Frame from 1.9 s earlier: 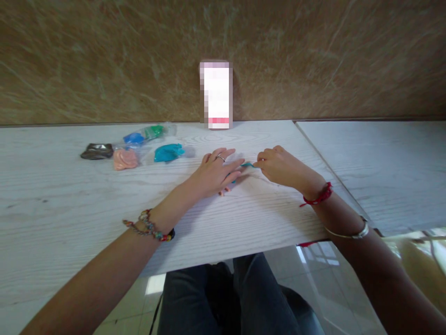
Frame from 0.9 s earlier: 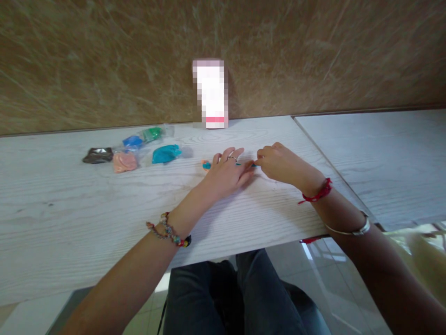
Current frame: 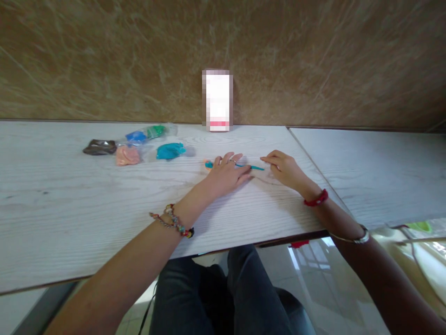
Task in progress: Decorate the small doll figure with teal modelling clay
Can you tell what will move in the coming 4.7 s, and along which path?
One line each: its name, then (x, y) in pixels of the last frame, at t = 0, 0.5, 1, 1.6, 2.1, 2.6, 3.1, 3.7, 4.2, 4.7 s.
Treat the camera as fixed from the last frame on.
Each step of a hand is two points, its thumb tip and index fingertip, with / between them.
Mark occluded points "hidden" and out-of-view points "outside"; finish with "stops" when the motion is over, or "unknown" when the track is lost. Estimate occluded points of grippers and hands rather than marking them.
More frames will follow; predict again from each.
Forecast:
left hand: (250, 177)/(250, 170) (251, 178)/(249, 171) (250, 177)/(249, 171) (251, 178)/(249, 172) (249, 177)/(246, 170) (248, 177)/(246, 170) (254, 180)/(252, 164) (258, 182)/(255, 171) stops
right hand: (271, 165)/(256, 163) (265, 171)/(250, 169) (262, 173)/(252, 174) (260, 172)/(253, 173) (262, 171)/(251, 172) (260, 172)/(248, 173) (268, 171)/(256, 172) (269, 169)/(257, 171) (268, 170)/(256, 170) (269, 170)/(258, 172)

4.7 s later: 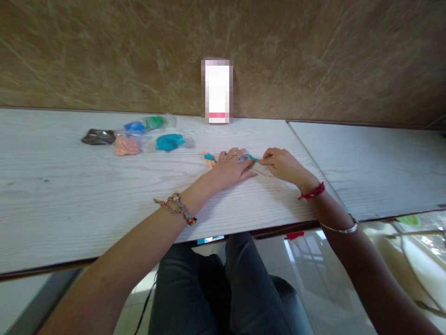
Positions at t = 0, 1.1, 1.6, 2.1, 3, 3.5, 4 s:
right hand: (267, 162)/(256, 165) (269, 160)/(256, 159) (268, 161)/(255, 159) (271, 158)/(258, 156) (271, 162)/(259, 164) (277, 161)/(263, 165) (277, 161)/(264, 163)

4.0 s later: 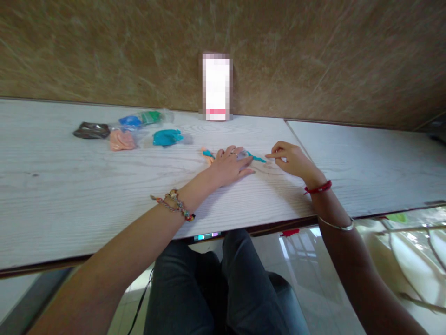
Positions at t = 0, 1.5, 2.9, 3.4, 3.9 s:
left hand: (252, 171)/(252, 161) (252, 171)/(251, 160) (250, 162)/(245, 149) (247, 159)/(241, 154) (228, 148)/(228, 150)
right hand: (275, 159)/(262, 161) (271, 164)/(257, 166) (266, 158)/(251, 156) (265, 151)/(254, 147) (246, 151)/(247, 153)

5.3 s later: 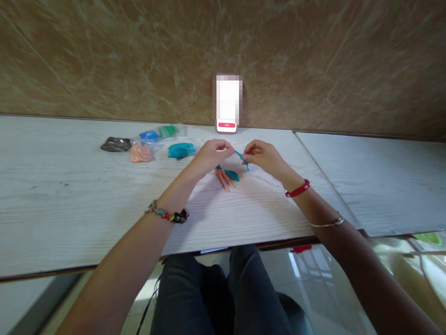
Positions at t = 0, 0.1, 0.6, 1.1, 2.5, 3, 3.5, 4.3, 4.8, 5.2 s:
small piece of teal modelling clay: (242, 158) (239, 163) (233, 167) (226, 166) (242, 164) (248, 164) stops
left hand: (234, 151)/(233, 155) (230, 152)/(229, 156) (225, 151)/(223, 155) (226, 147)/(224, 150) (226, 157)/(225, 161) (240, 168)/(241, 170) (223, 148)/(225, 150) (220, 149)/(220, 152) stops
right hand: (240, 159)/(245, 154) (241, 165)/(240, 155) (240, 175)/(231, 157) (225, 173)/(225, 171) (244, 168)/(246, 164) (250, 162)/(245, 162) (241, 166)/(237, 166) (245, 162)/(241, 164) (243, 162)/(243, 165) (249, 163)/(243, 164)

